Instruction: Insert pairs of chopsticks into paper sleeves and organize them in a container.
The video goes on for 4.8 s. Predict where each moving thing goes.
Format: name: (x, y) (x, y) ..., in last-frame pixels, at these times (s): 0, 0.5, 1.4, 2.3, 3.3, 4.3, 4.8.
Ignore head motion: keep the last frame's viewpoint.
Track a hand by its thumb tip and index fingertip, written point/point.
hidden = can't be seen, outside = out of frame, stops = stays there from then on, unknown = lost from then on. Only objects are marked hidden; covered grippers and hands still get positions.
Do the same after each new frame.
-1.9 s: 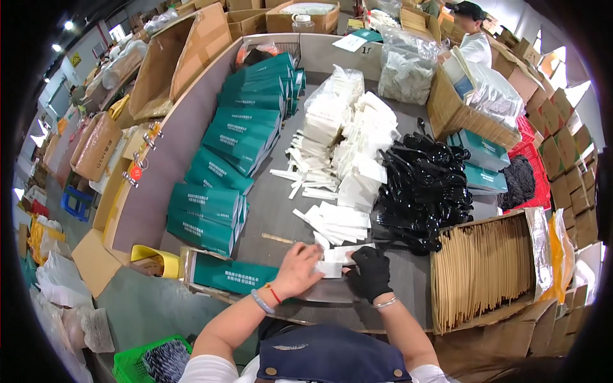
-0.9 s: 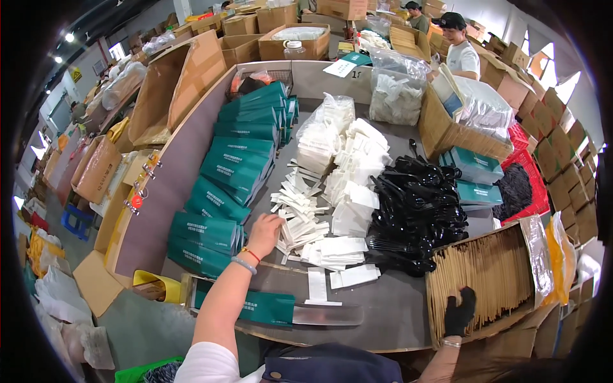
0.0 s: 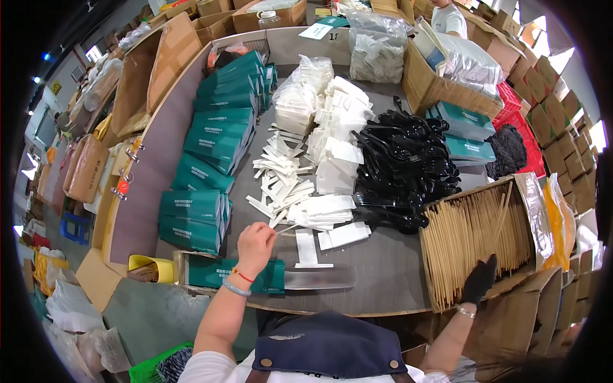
metal guide scoop: (319, 279) (319, 279) (319, 279) (319, 279) (319, 279) (319, 279) (304, 272)
green paper sleeve: (233, 274) (233, 274) (233, 274) (233, 274) (233, 274) (255, 275) (239, 266)
pair of wooden chopsticks: hidden (424, 237) (371, 207) (372, 233) (301, 269) (331, 282) hidden
folded white napkin: (314, 265) (314, 265) (322, 256) (322, 256) (321, 280) hidden hidden
folded white napkin: (306, 246) (306, 246) (306, 246) (307, 238) (312, 257) stops
left hand: (277, 236)/(275, 232) (308, 247)/(304, 247) (310, 261)/(308, 255) (309, 248)/(298, 244) (306, 298)/(316, 286) (308, 293)/(313, 266) (292, 278)/(302, 272)
right hand: (482, 260)/(484, 255) (402, 257)/(402, 256) (397, 224)/(402, 220) (388, 253)/(392, 248) (335, 272)/(337, 269) (341, 283)/(341, 279) (343, 289)/(351, 265)

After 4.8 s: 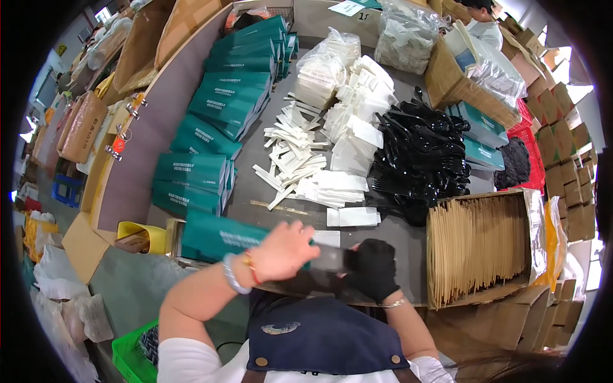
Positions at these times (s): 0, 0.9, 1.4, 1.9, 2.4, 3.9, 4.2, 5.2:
metal guide scoop: (330, 259) (318, 262) (319, 264) (305, 264) (340, 262) stops
green paper sleeve: (239, 241) (189, 171) stops
green paper sleeve: hidden (233, 248) (233, 248) (233, 248) (233, 248) (233, 248) (233, 248) (254, 250)
pair of wooden chopsticks: hidden hidden hidden hidden hidden (377, 206) (336, 239) (323, 263)
folded white napkin: (327, 238) (327, 238) (327, 238) (327, 238) (327, 238) (317, 260) (314, 261) hidden
thin white toothpick packet: hidden (282, 197) (282, 197) (282, 197) (281, 192) (314, 257) (311, 258) hidden
left hand: (294, 258)/(306, 252) (292, 259)/(267, 225) (293, 260)/(268, 226) (291, 259)/(268, 225) (273, 203)/(269, 200) (301, 280)/(310, 266) (294, 286)/(304, 267) (302, 270)/(312, 243)
right hand: (345, 275)/(356, 250) (339, 283)/(351, 256) (340, 283)/(352, 257) (316, 279)/(326, 253) (427, 252)/(439, 245) (397, 227)/(400, 218) (364, 252)/(365, 245) (324, 272)/(328, 260)

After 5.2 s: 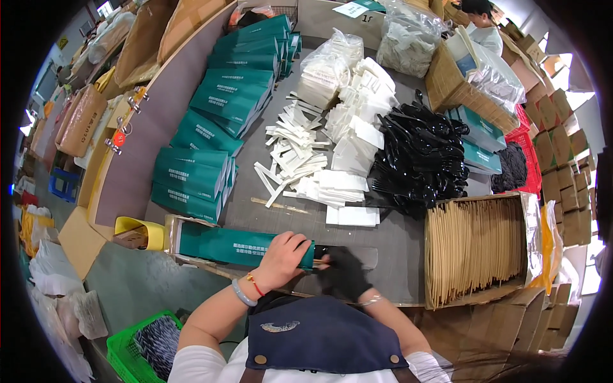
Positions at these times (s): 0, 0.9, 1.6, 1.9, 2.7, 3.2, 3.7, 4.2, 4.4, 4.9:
metal guide scoop: (364, 257) (329, 253) (297, 257) (335, 260) stops
green paper sleeve: (254, 249) (188, 165) stops
pair of wooden chopsticks: hidden hidden hidden hidden hidden (419, 213) (381, 171) (375, 176) (379, 174) (388, 204)
folded white napkin: (352, 216) (352, 216) (352, 216) (352, 216) (352, 216) (346, 224) (341, 250) (326, 258) stops
thin white toothpick packet: hidden (276, 195) (276, 195) (279, 192) (344, 217) (341, 220) (333, 238) (325, 255) (324, 255) (319, 264)
left hand: (300, 269)/(311, 243) (284, 256)/(266, 224) (287, 254)/(266, 219) (274, 206)/(267, 200) (331, 226)/(331, 213) (325, 229)/(328, 214) (321, 253)/(319, 244) (305, 258)/(308, 256) (304, 257)/(307, 256) (297, 261)/(303, 259)
right hand: (322, 271)/(326, 259) (345, 272)/(355, 248) (303, 273)/(309, 246) (394, 247)/(405, 234) (481, 267)/(478, 271) (405, 236)/(404, 236) (403, 199)/(410, 186) (396, 200)/(405, 184) (400, 201)/(410, 186) (393, 236)/(403, 221)

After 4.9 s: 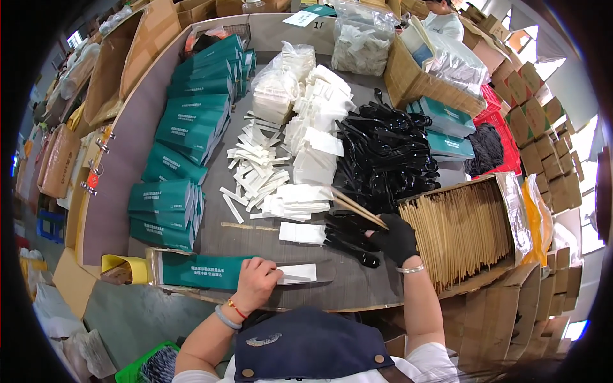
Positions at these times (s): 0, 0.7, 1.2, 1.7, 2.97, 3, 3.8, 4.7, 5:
metal guide scoop: (323, 272) (323, 272) (323, 272) (323, 272) (289, 275) (283, 276) (307, 272) stops
green paper sleeve: (210, 272) (210, 272) (208, 271) (224, 273) (160, 195) stops
pair of wooden chopsticks: (358, 209) (327, 245) (294, 271) (305, 277) hidden hidden hidden hidden hidden
folded white napkin: (297, 274) (294, 275) (283, 275) hidden hidden hidden hidden hidden hidden
folded white napkin: (302, 233) (302, 233) (302, 233) (302, 233) (302, 233) (302, 233) (302, 233) (303, 235) (294, 266)
left hand: (275, 277)/(280, 275) (281, 297)/(287, 282) (265, 295)/(262, 270) (279, 290)/(282, 261) (266, 274)/(239, 244) (266, 274)/(239, 243) (245, 231)/(241, 230) (296, 246)/(291, 237) (285, 275)/(283, 266)
right hand: (368, 239)/(376, 223) (351, 260)/(352, 254) (324, 277)/(318, 263) (317, 281)/(318, 274) (309, 292)/(313, 265) (300, 292)/(303, 265) (452, 256)/(458, 252) (352, 260)/(356, 252) (357, 257)/(360, 251)

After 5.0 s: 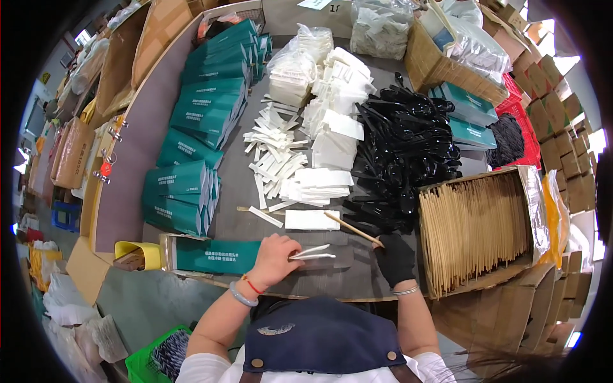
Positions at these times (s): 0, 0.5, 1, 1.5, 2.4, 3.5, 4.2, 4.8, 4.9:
metal guide scoop: (330, 259) (330, 259) (330, 259) (330, 259) (322, 245) (313, 262) stops
green paper sleeve: (223, 257) (223, 257) (223, 257) (239, 258) (171, 186) stops
pair of wooden chopsticks: (353, 230) (323, 236) (313, 242) (310, 262) hidden hidden hidden hidden hidden
pair of wooden chopsticks: hidden hidden hidden hidden hidden hidden (417, 205) (306, 252) (295, 252)
folded white napkin: (312, 220) (312, 220) (312, 220) (312, 220) (312, 220) (312, 220) (314, 220) (310, 261) (312, 262)
thin white toothpick packet: (265, 216) (265, 216) (265, 216) (265, 216) (265, 216) (264, 217) (304, 215) hidden hidden
black plastic spoon: hidden (340, 235) (309, 254) (309, 253) hidden hidden hidden hidden hidden
left hand: (300, 261)/(300, 252) (288, 272)/(298, 262) (284, 284)/(288, 263) (296, 276)/(297, 247) (237, 222)/(235, 203) (258, 222)/(255, 221) (295, 227)/(291, 217) (297, 285)/(301, 270) (298, 283)/(304, 266)
right hand: (375, 246)/(378, 240) (352, 246)/(350, 239) (337, 255)/(335, 242) (322, 267)/(318, 260) (343, 267)/(354, 239) (460, 244)/(467, 242) (428, 236)/(430, 228) (338, 255)/(337, 248) (325, 258)/(324, 249)

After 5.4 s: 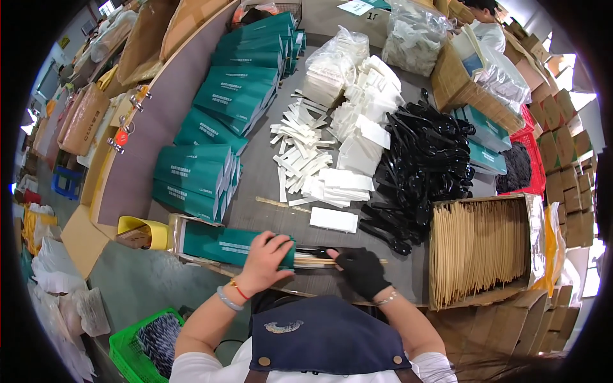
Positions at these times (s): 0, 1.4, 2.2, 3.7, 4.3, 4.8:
metal guide scoop: (321, 257) (346, 252) (347, 251) (328, 260) stops
green paper sleeve: (238, 247) (216, 110) hidden hidden hidden hidden
stack of green sleeves: (194, 183) (215, 127) (223, 128) stops
bunch of white toothpick packets: (303, 166) (303, 166) (303, 166) (299, 181) (287, 185) (287, 185)
left hand: (291, 274)/(294, 244) (249, 163)/(230, 118) (272, 182)/(271, 149) (281, 199)/(286, 185) (333, 187)/(331, 182) (333, 203)/(332, 187)
right hand: (337, 267)/(331, 258) (350, 274)/(368, 252) (355, 273)/(370, 253) (466, 262)/(473, 259) (469, 265)/(472, 264) (437, 242)/(438, 238)

